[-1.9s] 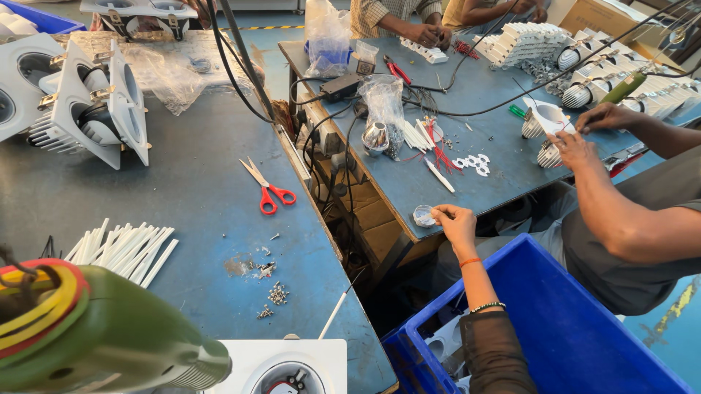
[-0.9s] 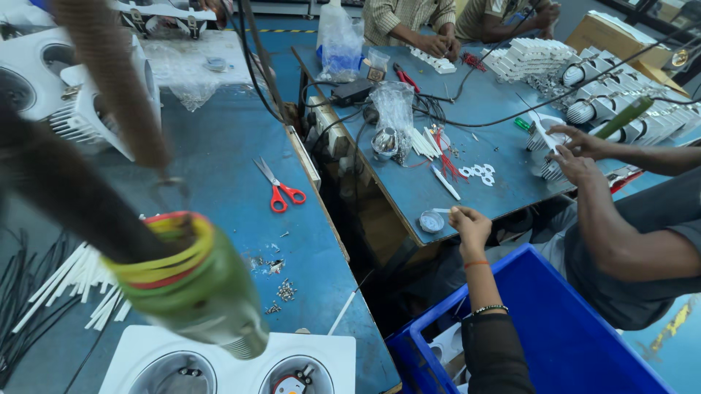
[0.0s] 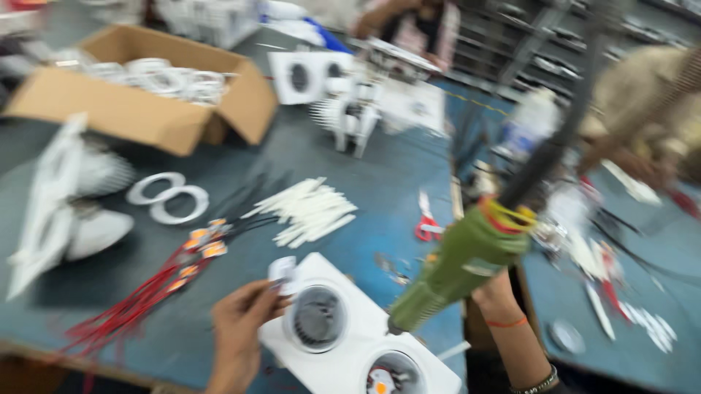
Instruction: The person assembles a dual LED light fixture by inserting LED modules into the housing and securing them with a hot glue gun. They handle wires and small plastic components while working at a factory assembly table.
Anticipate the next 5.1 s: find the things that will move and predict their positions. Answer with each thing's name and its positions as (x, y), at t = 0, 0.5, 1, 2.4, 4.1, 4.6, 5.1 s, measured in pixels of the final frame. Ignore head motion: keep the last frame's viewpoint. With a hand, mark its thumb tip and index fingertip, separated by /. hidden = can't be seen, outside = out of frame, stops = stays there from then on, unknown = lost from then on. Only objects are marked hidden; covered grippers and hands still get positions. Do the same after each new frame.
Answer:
white LED module with red and black wires: (283, 271) (301, 265) (301, 265) (312, 265) (271, 260) hidden hidden
small paste applicator stick: (443, 293) (307, 262) (298, 281) (312, 268) hidden (585, 337) (574, 337)
left hand: (270, 290)/(277, 286) (287, 273)/(295, 270) (289, 273)/(299, 271) (299, 274)/(308, 265) (257, 281)/(261, 270) unknown
right hand: (473, 234)/(462, 224) (334, 250)/(329, 245) (334, 281)/(325, 274) (341, 265)/(338, 259) (519, 253)/(516, 243) (588, 340)/(580, 332) (585, 329)/(586, 319)

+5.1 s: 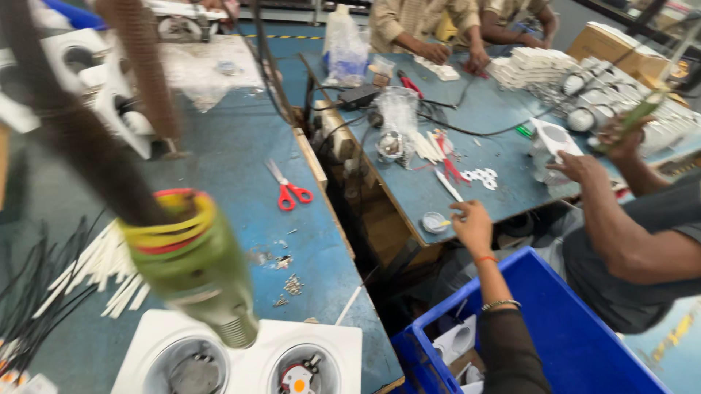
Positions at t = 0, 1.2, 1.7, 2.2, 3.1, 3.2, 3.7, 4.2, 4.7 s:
white LED module with red and black wires: hidden outside outside (191, 385) (202, 356) (201, 357) (190, 366) (194, 366) (197, 365)
right hand: (453, 215)/(451, 207) outside outside (236, 361)/(189, 383) outside/(220, 354) outside/(214, 354) outside/(207, 355) outside/(211, 352) outside/(219, 348)

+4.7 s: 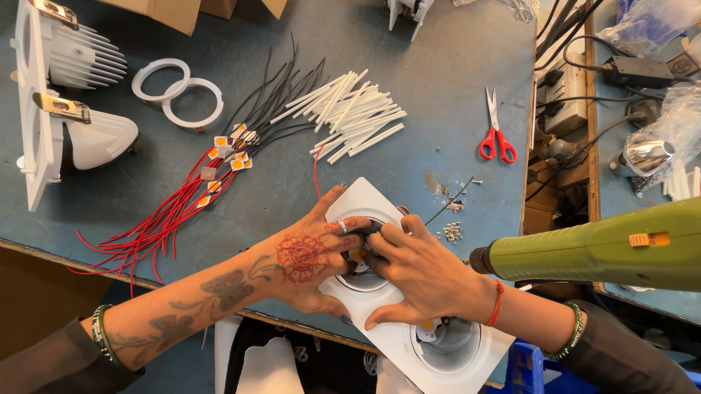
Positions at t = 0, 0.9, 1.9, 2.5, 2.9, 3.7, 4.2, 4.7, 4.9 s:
small metal screw: hidden hidden hidden hidden hidden hidden (504, 280) (481, 317) (439, 316)
left hand: (342, 325)/(342, 273) (344, 324)/(352, 276) (329, 322)/(336, 280) (334, 315)/(342, 279) (329, 310)/(335, 278) stops
right hand: (367, 333)/(379, 260) (392, 299)/(374, 266) (400, 351)/(380, 303) (452, 358)/(439, 308) (495, 264)/(490, 247) (490, 246)/(497, 230) (510, 280)/(508, 272) (488, 320)/(485, 305) (447, 325)/(447, 298)

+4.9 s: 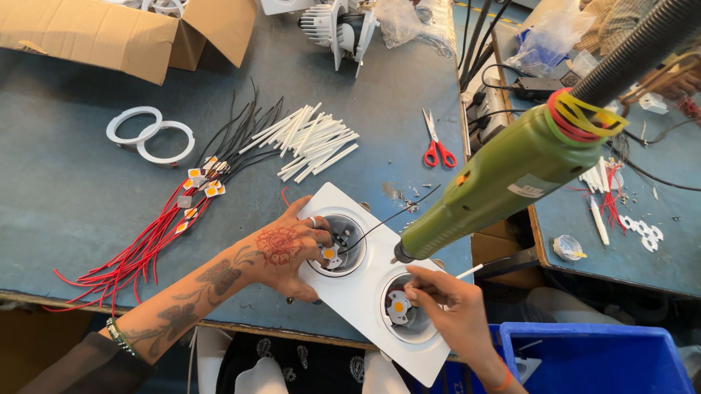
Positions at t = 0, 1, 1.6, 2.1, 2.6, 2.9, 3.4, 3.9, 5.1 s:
green electric screwdriver: (502, 181) (496, 166) hidden hidden (475, 168) (544, 134) (558, 150) (513, 219) (436, 222)
small metal screw: (407, 287) hidden hidden hidden hidden hidden (402, 271) (350, 252) hidden
left hand: (309, 300)/(312, 269) (308, 296)/(310, 267) (316, 302)/(329, 269) (313, 292)/(336, 263) (309, 308)/(314, 276) (312, 310)/(313, 277) (318, 308)/(320, 277) (317, 313)/(321, 282) (319, 308)/(322, 276)
right hand: (414, 293)/(411, 270) (378, 284)/(377, 267) unknown

